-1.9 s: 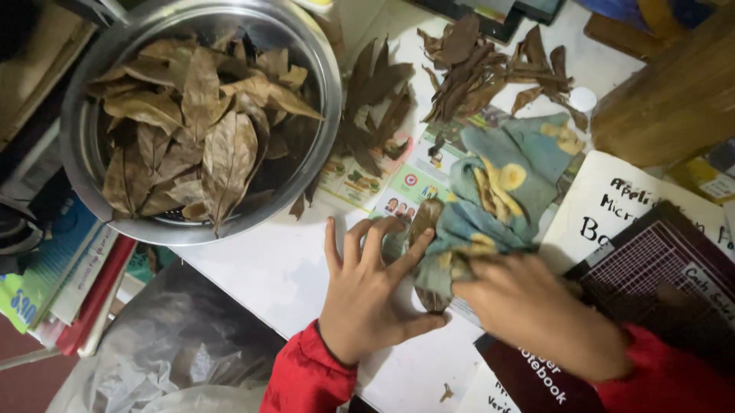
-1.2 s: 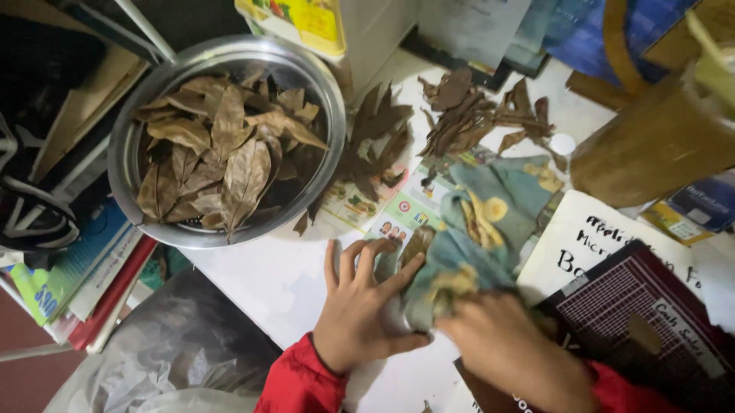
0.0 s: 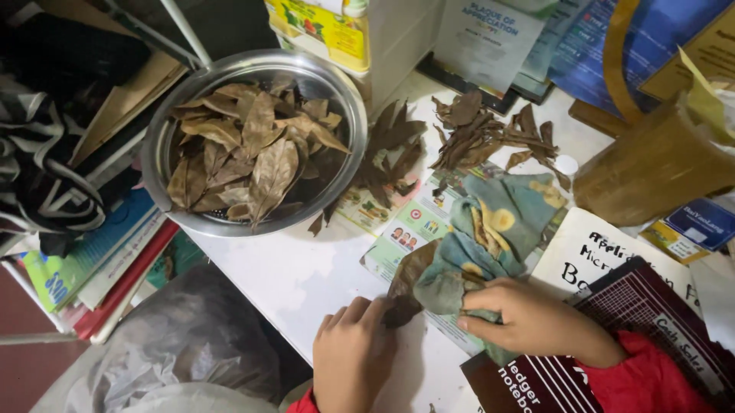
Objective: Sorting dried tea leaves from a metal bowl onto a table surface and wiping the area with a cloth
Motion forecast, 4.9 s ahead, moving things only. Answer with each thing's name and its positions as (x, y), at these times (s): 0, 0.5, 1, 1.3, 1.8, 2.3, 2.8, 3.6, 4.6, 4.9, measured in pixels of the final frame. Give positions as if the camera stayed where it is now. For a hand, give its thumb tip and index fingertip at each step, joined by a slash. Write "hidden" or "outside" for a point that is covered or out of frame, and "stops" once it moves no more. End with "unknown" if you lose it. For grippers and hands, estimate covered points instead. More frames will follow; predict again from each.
teal cloth with yellow print: (485, 239) (488, 240) (496, 248) (495, 252) (498, 242) (496, 235) (487, 240) (487, 235) (483, 234) (489, 235)
broad dried brown leaf: (410, 279) (344, 219) (252, 98) (261, 101) stops
narrow dark dried leaf: hidden hidden hidden hidden (415, 141) (427, 241) (428, 259) (427, 264) (435, 271) (428, 265)
left hand: (383, 334)/(390, 303) (294, 309)/(304, 299) (256, 138)/(247, 118) (377, 146)/(376, 125) (400, 140)/(407, 130) (407, 267)/(411, 239) (427, 289)/(421, 267) (426, 291)/(427, 286) (431, 296)/(426, 279) (418, 287)/(424, 279)
right hand: (460, 324)/(499, 321) (460, 313)/(493, 312) (460, 312)/(496, 314) (460, 315)/(485, 319) (467, 312)/(475, 319) (463, 269)/(482, 296) (431, 284)/(472, 300) (443, 282)/(474, 296) (432, 297)/(467, 313) (440, 292)/(467, 308)

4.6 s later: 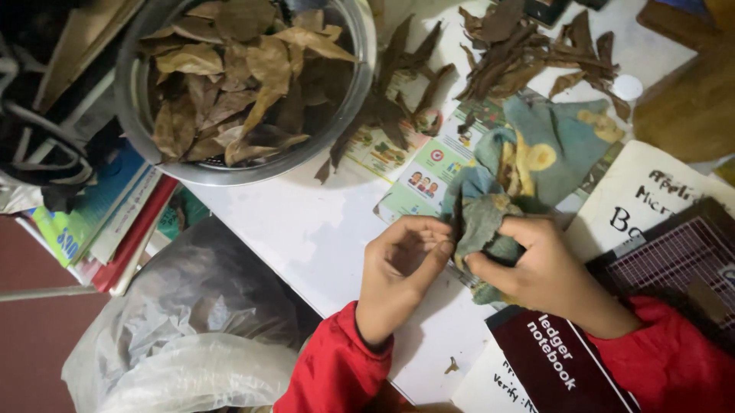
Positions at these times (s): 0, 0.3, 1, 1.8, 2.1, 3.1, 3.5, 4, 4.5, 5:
narrow dark dried leaf: (457, 218) (450, 212) (447, 221) (437, 224) (436, 217) (440, 222) (435, 224) (437, 228) (439, 242) (436, 242)
left hand: (452, 246)/(447, 227) (437, 237)/(445, 228) (436, 247)/(455, 208) (443, 264)/(443, 202) (446, 258)/(445, 203) (450, 261)/(449, 202) (453, 274)/(447, 200) (450, 269)/(448, 201) (451, 268)/(443, 195) (453, 267)/(438, 191)
right hand: (453, 248)/(495, 266) (462, 242)/(494, 260) (516, 227)/(547, 240) (485, 252)/(499, 258) (473, 265)/(491, 261) (476, 264)/(493, 259) (499, 277)/(504, 277) (504, 273)/(497, 264) (508, 266)/(492, 244) (510, 264)/(499, 247)

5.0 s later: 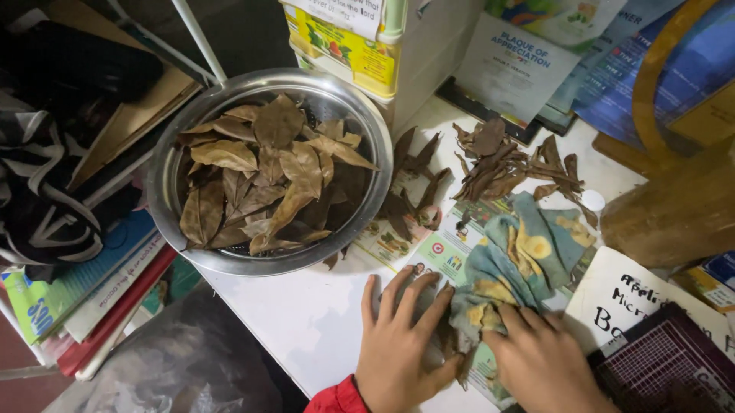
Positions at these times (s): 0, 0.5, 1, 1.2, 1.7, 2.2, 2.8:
right hand: (508, 356)/(496, 338) (498, 351)/(488, 340) (492, 356)/(487, 348) (493, 369)/(485, 356) (499, 356)/(487, 341) (494, 348)/(486, 336) (497, 331)/(491, 331)

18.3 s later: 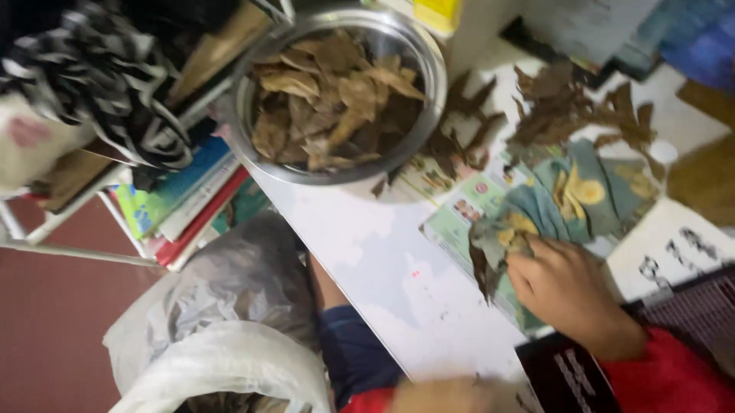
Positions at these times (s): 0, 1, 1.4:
teal cloth with yellow print: (557, 206) (553, 214) (557, 223)
right hand: (521, 262)/(533, 281) (540, 297)/(528, 299) (545, 309)/(523, 290)

